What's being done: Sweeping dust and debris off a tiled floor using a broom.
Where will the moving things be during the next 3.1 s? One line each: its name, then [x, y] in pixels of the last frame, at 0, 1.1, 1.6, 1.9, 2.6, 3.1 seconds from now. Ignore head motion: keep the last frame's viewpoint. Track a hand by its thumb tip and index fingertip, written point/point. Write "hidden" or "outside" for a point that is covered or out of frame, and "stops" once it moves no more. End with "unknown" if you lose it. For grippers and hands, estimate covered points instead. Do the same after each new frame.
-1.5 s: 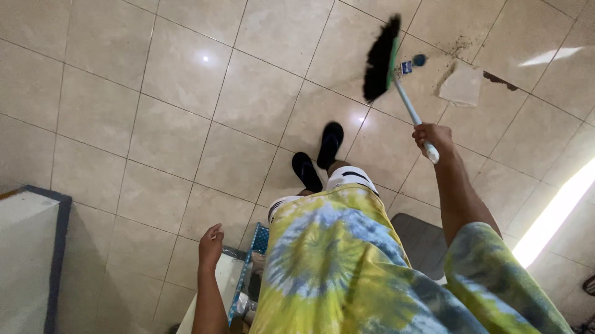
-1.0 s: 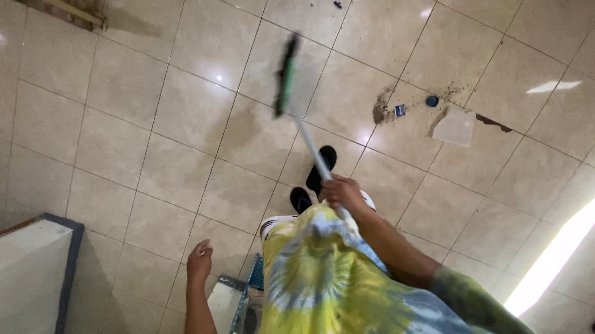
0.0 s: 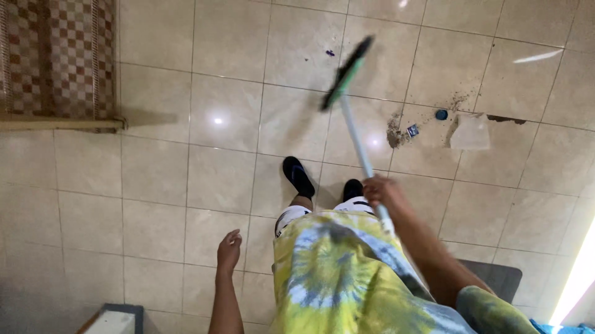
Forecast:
green broom with black bristles and light blue handle: [347, 109] [357, 54] [277, 31] [366, 9] outside outside
left hand: [240, 234]/[239, 229] [187, 190]/[186, 185] [181, 119]/[180, 118] [185, 111]/[186, 110] [145, 1]/[150, 5] outside
right hand: [368, 180]/[366, 182] [362, 118]/[358, 119] [311, 75]/[310, 78] [390, 69]/[387, 71] outside [389, 26]/[390, 30]

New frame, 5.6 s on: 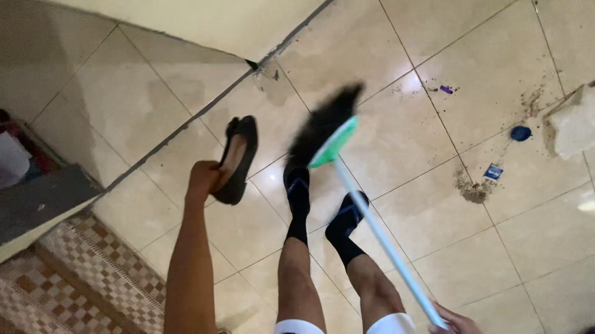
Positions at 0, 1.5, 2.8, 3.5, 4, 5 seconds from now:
green broom with black bristles and light blue handle: [350, 184] [330, 163] [361, 114] [345, 107] [450, 140] [475, 143]
pair of black flat shoes: [236, 160] [231, 214] [199, 173] [205, 75] [221, 75] [213, 92]
left hand: [223, 170]/[223, 172] [212, 221]/[212, 220] [189, 189]/[190, 189] [190, 84]/[190, 92] [215, 101]/[210, 98] outside/[202, 331]
right hand: [425, 325]/[420, 297] [384, 218]/[377, 202] [424, 220]/[415, 202] [394, 233]/[398, 222] [443, 262]/[454, 249] [470, 310]/[466, 296]

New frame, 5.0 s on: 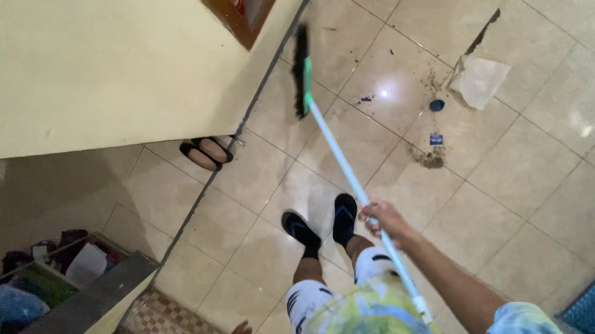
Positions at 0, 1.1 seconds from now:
green broom with black bristles and light blue handle: [322, 124] [381, 172]
left hand: [247, 319]/[245, 313] [232, 321]/[233, 315]
right hand: [363, 208]/[362, 203] [429, 280]/[425, 259]

